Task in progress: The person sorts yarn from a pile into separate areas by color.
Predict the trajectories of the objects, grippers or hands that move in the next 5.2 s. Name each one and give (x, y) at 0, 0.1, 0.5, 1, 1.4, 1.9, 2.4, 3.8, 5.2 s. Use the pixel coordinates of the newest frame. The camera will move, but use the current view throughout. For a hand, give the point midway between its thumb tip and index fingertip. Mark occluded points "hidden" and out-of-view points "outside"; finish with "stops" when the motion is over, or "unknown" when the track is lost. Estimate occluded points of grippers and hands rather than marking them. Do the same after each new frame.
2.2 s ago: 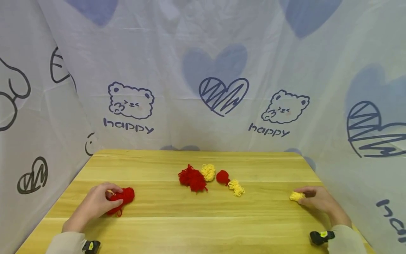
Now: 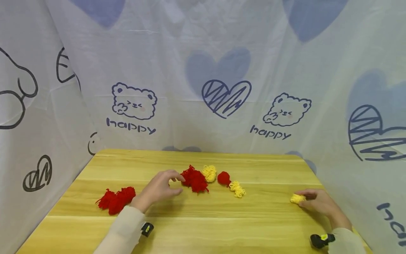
left hand: (184, 183) (187, 181) (199, 178) (208, 177) (214, 177) (218, 176) (222, 177) (224, 181) (216, 177)

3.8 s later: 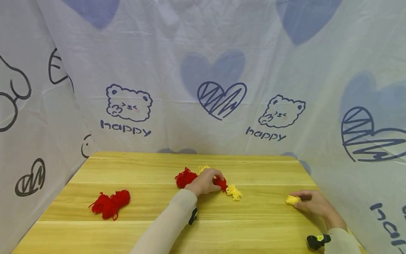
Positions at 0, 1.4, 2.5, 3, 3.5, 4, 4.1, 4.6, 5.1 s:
small red yarn ball: (220, 183) (213, 180) (193, 177) (179, 179) (169, 179) (161, 181) (160, 182) (156, 184) (154, 185)
left hand: (220, 182) (212, 179) (193, 177) (181, 177) (171, 179) (161, 182) (160, 182) (158, 183) (155, 185)

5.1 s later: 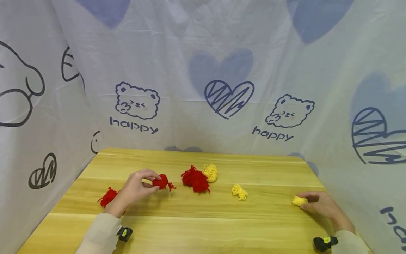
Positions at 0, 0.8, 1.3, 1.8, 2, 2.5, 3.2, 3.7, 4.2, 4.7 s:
small red yarn ball: (160, 182) (150, 185) (147, 189) (144, 192) (142, 193) (141, 197) (139, 200) stops
left hand: (161, 182) (152, 184) (148, 188) (146, 191) (145, 192) (144, 195) (142, 198) stops
right hand: (292, 196) (293, 197) (293, 197) (292, 197) (292, 196) (292, 197) (293, 197) (294, 195) (296, 194) (295, 187)

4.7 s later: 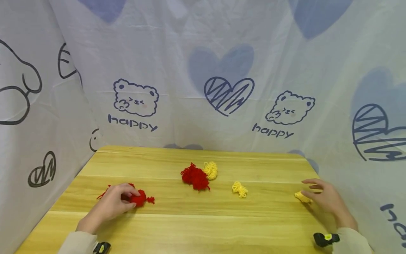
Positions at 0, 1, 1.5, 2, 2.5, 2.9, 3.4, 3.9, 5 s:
small loose yellow yarn bundle: (240, 189) (240, 189) (240, 189) (238, 188) (238, 188) (238, 189) (239, 191) (244, 192) (278, 191)
right hand: (295, 184) (256, 181) (243, 185) (237, 186) (235, 184) (236, 186) (235, 188) (240, 189) (272, 189)

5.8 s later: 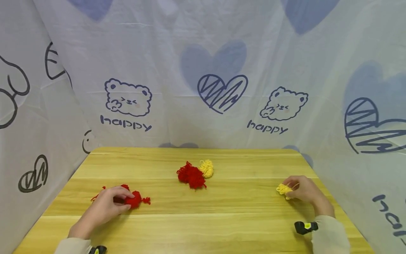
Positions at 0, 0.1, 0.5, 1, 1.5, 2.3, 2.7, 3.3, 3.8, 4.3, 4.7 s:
small loose yellow yarn bundle: (284, 190) (284, 190) (287, 189) (290, 190) stops
right hand: (279, 188) (280, 188) (282, 186) (285, 187) (284, 187) (287, 187) (284, 182) (267, 179) (253, 175) (231, 169) (220, 164)

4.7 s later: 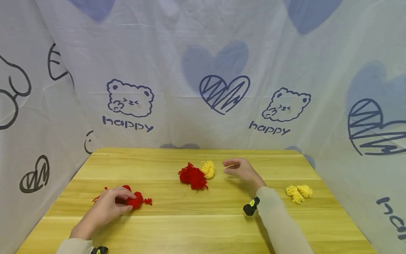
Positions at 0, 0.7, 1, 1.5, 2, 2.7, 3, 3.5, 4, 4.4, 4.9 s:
large yellow yarn bundle: (208, 169) (206, 170) (206, 171) (211, 172) (220, 175) (233, 180) (241, 181) (252, 185) (265, 189) (273, 190) (278, 193)
right hand: (221, 165) (208, 164) (207, 165) (212, 166) (220, 168) (231, 171) (238, 173) (248, 177) (260, 180) (267, 182) (270, 184)

